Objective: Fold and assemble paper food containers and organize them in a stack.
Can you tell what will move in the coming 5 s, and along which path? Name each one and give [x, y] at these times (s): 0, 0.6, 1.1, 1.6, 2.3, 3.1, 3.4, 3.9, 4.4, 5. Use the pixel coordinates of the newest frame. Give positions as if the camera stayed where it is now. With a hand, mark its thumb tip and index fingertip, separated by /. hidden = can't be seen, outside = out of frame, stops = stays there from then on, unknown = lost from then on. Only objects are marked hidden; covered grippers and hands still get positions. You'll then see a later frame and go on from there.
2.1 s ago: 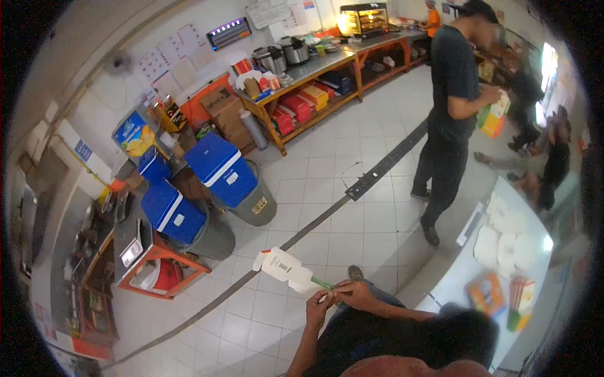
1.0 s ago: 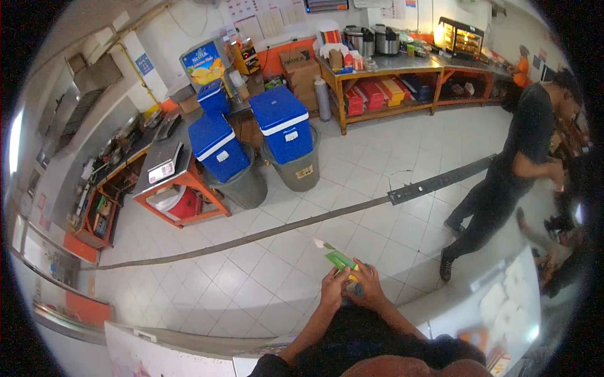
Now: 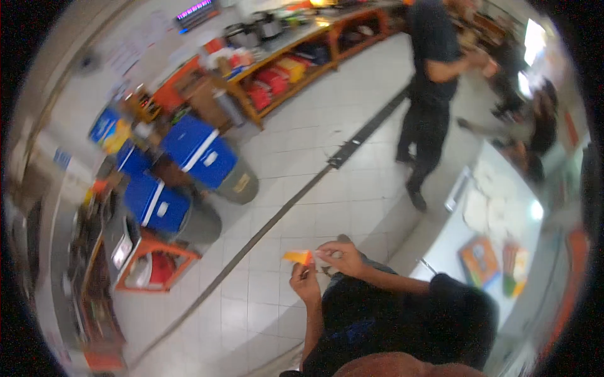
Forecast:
orange, yellow and green paper food box: [301, 257] [298, 264] [295, 262] [301, 263] [295, 262] [294, 240] [292, 252] [294, 248] [283, 268] [284, 254]
left hand: [314, 261]/[312, 257] [313, 262]/[307, 255] [312, 265]/[307, 259] [317, 266]/[311, 260] [314, 261]/[311, 255] [285, 258]/[287, 256] [289, 258]/[286, 252] [302, 252]/[292, 246] [307, 253]/[297, 246] [312, 251]/[306, 246]

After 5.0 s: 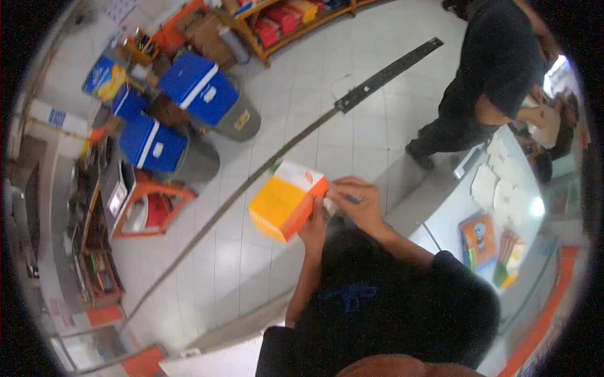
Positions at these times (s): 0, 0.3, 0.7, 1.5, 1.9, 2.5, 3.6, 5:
orange, yellow and green paper food box: [288, 200] [291, 190] [285, 187] [315, 203] [314, 206] [311, 211] [313, 217] [307, 205]
left hand: [319, 199]/[313, 192] [314, 196]/[307, 187] [300, 199]/[300, 194] [343, 212]/[337, 200] [329, 207]/[328, 202] [328, 216]/[329, 212] [325, 215]/[322, 207] [343, 211]/[334, 202]
right hand: [331, 198]/[330, 194] [338, 196]/[339, 186] [335, 204]/[337, 194] [333, 200]/[336, 191] [340, 201]/[341, 192] [331, 211]/[329, 205] [333, 208]/[329, 204] [342, 213]/[325, 191]

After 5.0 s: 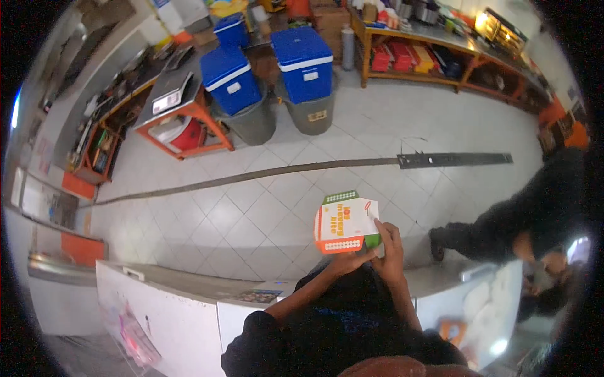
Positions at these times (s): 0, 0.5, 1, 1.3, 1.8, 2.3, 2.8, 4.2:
orange, yellow and green paper food box: [347, 223] [331, 219] [327, 233] [333, 246] [328, 246] [330, 237] [329, 218] [353, 239]
left hand: [371, 247]/[367, 235] [351, 222]/[354, 217] [357, 237]/[349, 222] [351, 242]/[345, 228] [342, 241]/[338, 229] [345, 238]/[340, 227] [350, 235]/[344, 225] [364, 236]/[365, 228]
right hand: [372, 248]/[374, 222] [376, 230]/[377, 225] [366, 233]/[370, 226] [371, 230]/[373, 224] [372, 238]/[373, 229] [371, 241]/[371, 234] [363, 241]/[363, 222] [370, 235]/[372, 227]

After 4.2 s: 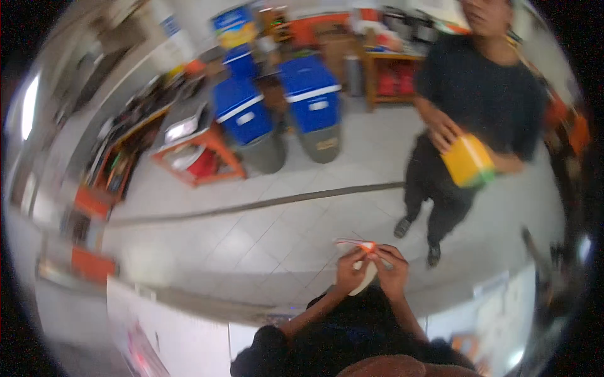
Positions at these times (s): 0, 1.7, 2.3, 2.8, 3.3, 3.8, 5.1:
orange, yellow and green paper food box: [361, 259] [362, 229] [394, 253] [411, 259] [399, 263] [400, 266] [359, 250]
left hand: [371, 257]/[372, 248] [365, 244]/[365, 241] [405, 269]/[407, 257] [398, 284]/[398, 282] [397, 290]/[392, 287] [390, 292]/[385, 289] [376, 276]/[379, 275]
right hand: [377, 255]/[378, 248] [371, 257]/[371, 248] [407, 265]/[414, 253] [403, 276]/[402, 270] [399, 297]/[405, 290] [394, 297]/[394, 301] [383, 278]/[385, 277]

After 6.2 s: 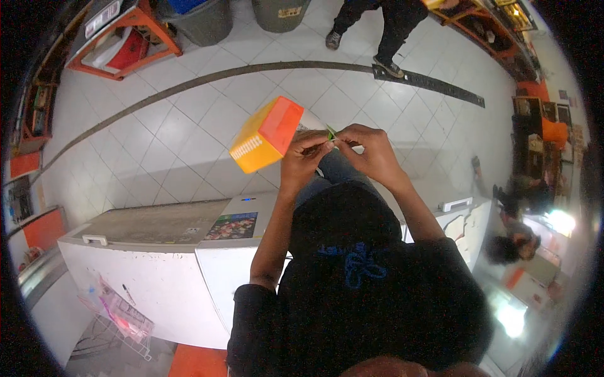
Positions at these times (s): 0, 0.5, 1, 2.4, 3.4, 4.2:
orange, yellow and green paper food box: [278, 134] [274, 149] [282, 160] [381, 190] [368, 179] [413, 160]
left hand: [332, 146]/[332, 138] [329, 151]/[327, 144] [337, 154]/[335, 144] [355, 123]/[361, 125] [368, 138]/[368, 143] [412, 160]/[405, 134]
right hand: [342, 146]/[339, 139] [341, 151]/[338, 143] [349, 154]/[347, 147] [394, 153]/[394, 139] [393, 168]/[383, 164] [428, 170]/[408, 156]

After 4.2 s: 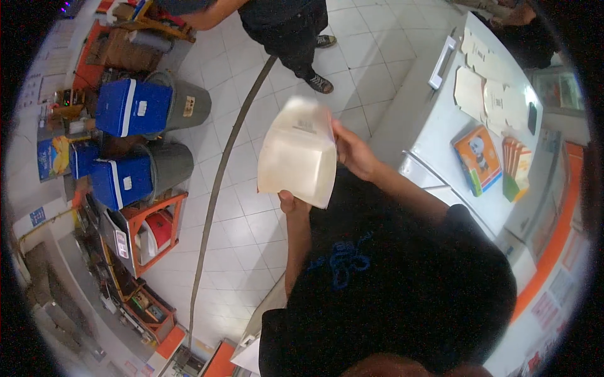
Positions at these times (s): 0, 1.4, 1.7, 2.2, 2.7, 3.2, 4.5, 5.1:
orange, yellow and green paper food box: [299, 154] [524, 174] [520, 183] [519, 172] [510, 169] [509, 173] [505, 186] hidden
stack of folded paper food boxes: [515, 168] [515, 168] [515, 168] [515, 168] [508, 159] [509, 164] [505, 177] [508, 178]
left hand: [266, 193]/[271, 147] [303, 152]/[297, 146] [286, 181]/[280, 176] [287, 184]/[281, 180] [290, 187]/[285, 184] [295, 182]/[290, 179] [301, 187]/[299, 185] [300, 188]/[298, 187]
right hand: [328, 132]/[311, 136] [519, 192]/[532, 184] [510, 195]/[522, 183] [511, 170]/[527, 166] [497, 167]/[517, 156] [498, 148]/[514, 146] [498, 155]/[505, 153] [495, 117]/[509, 118]

